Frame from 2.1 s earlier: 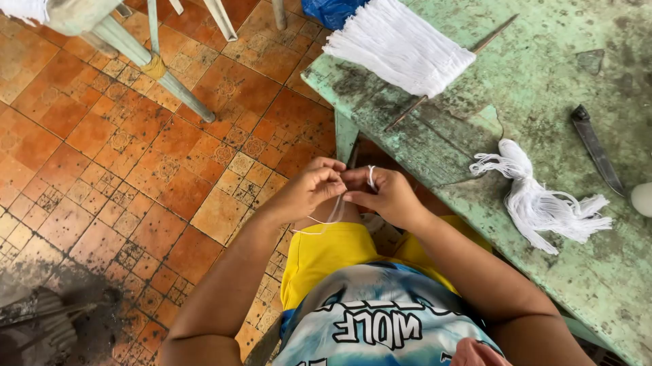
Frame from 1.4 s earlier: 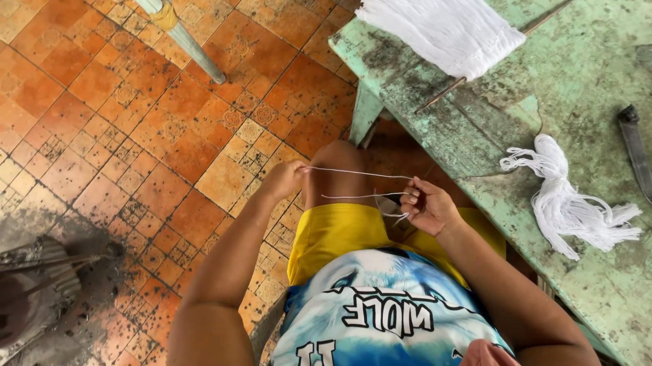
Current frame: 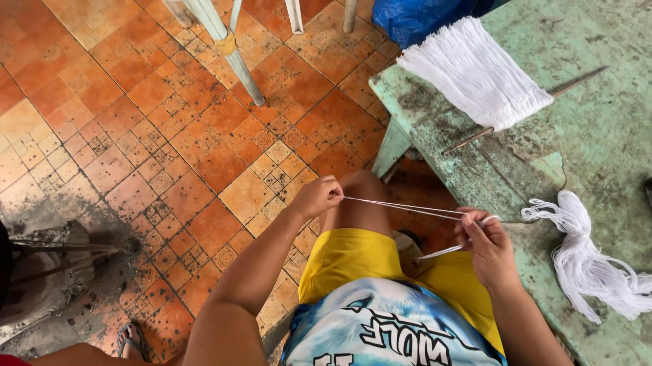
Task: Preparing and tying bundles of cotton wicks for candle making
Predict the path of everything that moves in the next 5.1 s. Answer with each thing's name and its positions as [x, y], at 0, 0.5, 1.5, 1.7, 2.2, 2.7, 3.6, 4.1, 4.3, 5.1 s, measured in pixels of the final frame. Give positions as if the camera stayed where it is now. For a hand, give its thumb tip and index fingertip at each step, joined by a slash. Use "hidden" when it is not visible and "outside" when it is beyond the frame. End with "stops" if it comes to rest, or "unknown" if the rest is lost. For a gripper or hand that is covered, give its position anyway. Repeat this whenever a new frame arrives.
small bunch of knotted white wicks: [450, 249] [482, 229] [481, 248] [503, 241] [555, 237] [555, 229] outside outside outside outside
single white wick strand: [399, 206] [471, 225] [501, 234] [497, 213] [515, 217] [557, 222] hidden hidden hidden hidden
left hand: [341, 201]/[339, 198] [465, 197]/[474, 192] [507, 241]/[510, 234] [500, 211]/[496, 207] [514, 217]/[509, 214] [540, 211]/[539, 206] [528, 227]/[529, 226] [532, 235]/[532, 232] [532, 234]/[531, 233] [549, 221]/[546, 218]
right hand: [466, 220]/[465, 223] [476, 223]/[475, 220] [483, 227]/[478, 227] [495, 223]/[496, 221] [516, 220]/[524, 216] [590, 224]/[575, 228] [579, 316]/[527, 324] [600, 356]/[546, 356] [592, 335]/[537, 335] outside

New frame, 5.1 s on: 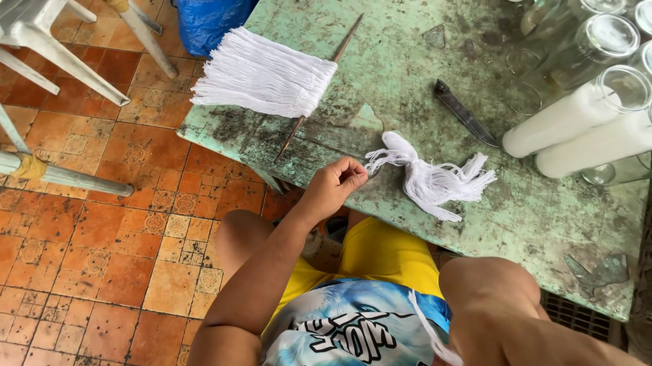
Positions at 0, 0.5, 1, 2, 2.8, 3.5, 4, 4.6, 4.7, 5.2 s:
loose bundle of white cotton wicks: [426, 179] [426, 179] [426, 179] [427, 174] [397, 176] stops
small bunch of knotted white wicks: [430, 329] [428, 259] [447, 224] [434, 145] hidden hidden [467, 273] [380, 195] [385, 193] [390, 190]
single white wick strand: hidden hidden hidden [334, 135] [324, 165] [332, 169] [335, 158] [367, 144] [374, 161] [365, 159]
left hand: [366, 176]/[364, 173] [367, 171]/[364, 172] [364, 170]/[360, 171] [274, 119]/[274, 123] [334, 150]/[336, 142] [340, 153]/[342, 149] [341, 145]/[342, 133] [370, 156]/[370, 149] [362, 153]/[360, 155] [306, 141]/[309, 136]
right hand: [495, 320]/[456, 344] [425, 285]/[464, 363] [442, 158]/[462, 174] [418, 157]/[421, 145] [439, 176]/[450, 161] unknown

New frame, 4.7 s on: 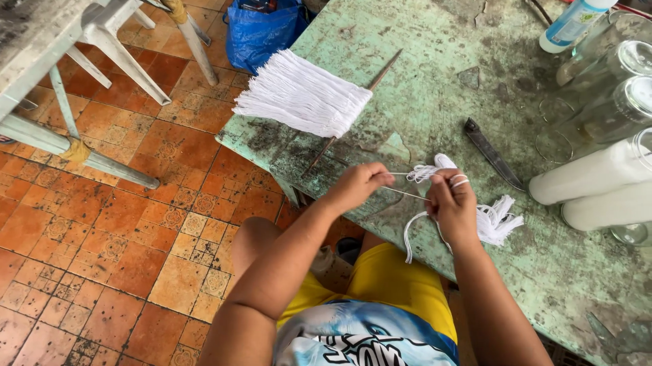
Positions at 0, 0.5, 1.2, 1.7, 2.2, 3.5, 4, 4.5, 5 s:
small bunch of knotted white wicks: [411, 224] [413, 221] [415, 222] [424, 228] [449, 204] [417, 206] [427, 206] [415, 206] [413, 211]
single white wick strand: [403, 191] [392, 187] [399, 191] [403, 190] [389, 200] [394, 192] [396, 199] [401, 197] [410, 201]
left hand: [392, 182]/[390, 183] [337, 164]/[340, 159] [353, 179]/[350, 177] [351, 181]/[346, 179] [360, 175]/[368, 166] [391, 192]/[389, 189] [394, 201]/[392, 199] [393, 196]/[391, 193] [397, 197]/[398, 193]
right hand: [436, 176]/[434, 180] [462, 202]/[460, 203] [466, 203]/[464, 203] [488, 200]/[486, 202] [430, 197]/[428, 192] [397, 200]/[397, 199] [397, 197]/[401, 194] [421, 195]/[415, 201] [429, 198]/[422, 205]

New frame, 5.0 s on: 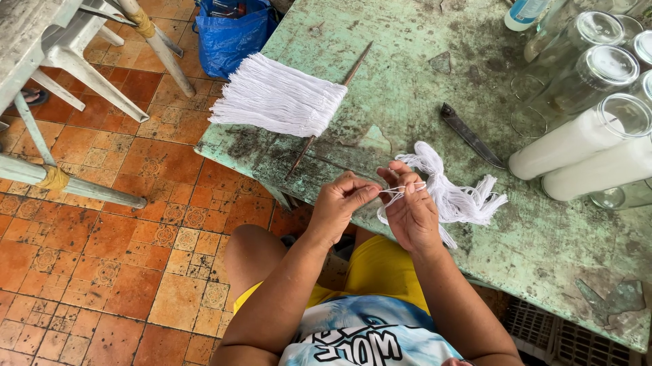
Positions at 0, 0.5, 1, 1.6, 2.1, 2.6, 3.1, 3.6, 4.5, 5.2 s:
loose bundle of white cotton wicks: [448, 195] [448, 195] [448, 195] [477, 199] [436, 189] [436, 197] stops
small bunch of knotted white wicks: [395, 199] [391, 211] [523, 201] [453, 179] [456, 174] [407, 194] [415, 173] [453, 187] [453, 188] [504, 174]
single white wick strand: hidden hidden hidden hidden [263, 143] [363, 166] [339, 167] [371, 189] [373, 184] [389, 170]
left hand: [378, 188]/[379, 184] [391, 201]/[390, 204] [399, 212]/[399, 214] [422, 164]/[419, 158] [214, 79]/[222, 85] [334, 136]/[333, 137] [399, 183]/[400, 173] [320, 174]/[320, 173] stops
right hand: [409, 185]/[403, 193] [365, 234]/[361, 194] [606, 173]/[617, 149] [429, 187]/[440, 167] [422, 177]/[439, 157] [393, 176]/[395, 177] [389, 176]/[389, 173] [432, 190]/[433, 192] [433, 186]/[435, 198] [473, 167]/[473, 169]

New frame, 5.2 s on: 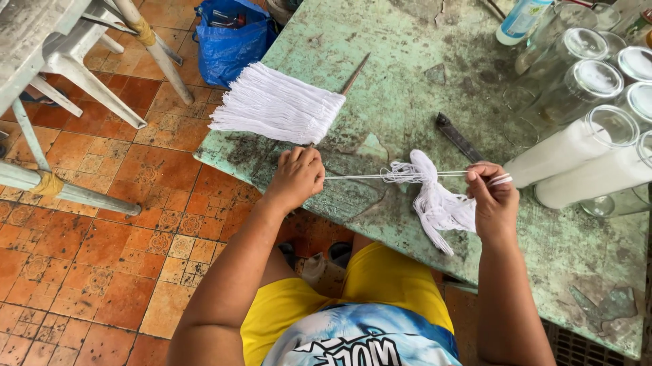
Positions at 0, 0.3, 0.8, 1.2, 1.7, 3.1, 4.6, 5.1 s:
small bunch of knotted white wicks: [498, 180] [438, 189] [404, 199] [395, 197] [404, 200] [403, 210] [446, 180] [410, 185]
single white wick strand: [387, 176] [368, 197] [322, 193] [374, 194] [373, 191] hidden hidden hidden
left hand: [319, 182]/[315, 178] [335, 181]/[337, 182] [378, 197]/[381, 188] [374, 200]/[373, 198] [368, 191]/[366, 189] [397, 221]/[403, 227] [327, 143]/[327, 138] [380, 184]/[383, 179]
right hand: [469, 173]/[468, 176] [407, 189]/[405, 188] [374, 198]/[374, 196] [374, 198]/[372, 200] [378, 197]/[379, 194] [368, 220]/[386, 177] [412, 186]/[424, 160] [382, 190]/[383, 186]

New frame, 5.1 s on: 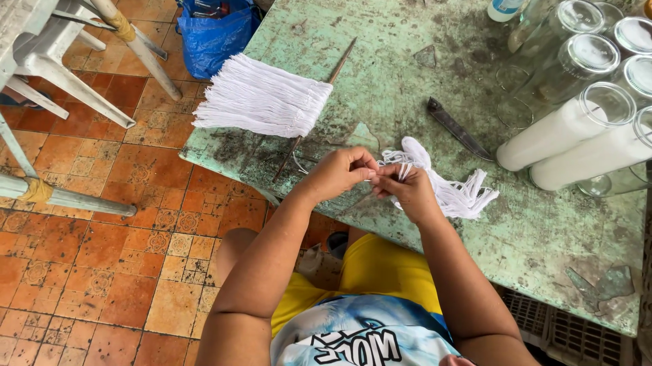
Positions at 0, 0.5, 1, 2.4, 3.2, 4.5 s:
small bunch of knotted white wicks: [403, 173] [433, 199] [434, 201] [463, 173] [405, 192] [398, 198]
single white wick strand: [373, 173] [370, 172] [372, 174] [371, 190] [362, 193] [363, 186]
left hand: [372, 174]/[374, 169] [317, 165]/[323, 160] [321, 166]/[319, 165] [314, 162]/[318, 158] [361, 193]/[362, 188] [360, 188]/[359, 186]
right hand: [375, 180]/[376, 175] [449, 171]/[445, 170] [453, 173]/[448, 171] [421, 172]/[438, 148] [366, 195]/[379, 168] [367, 190]/[369, 185]

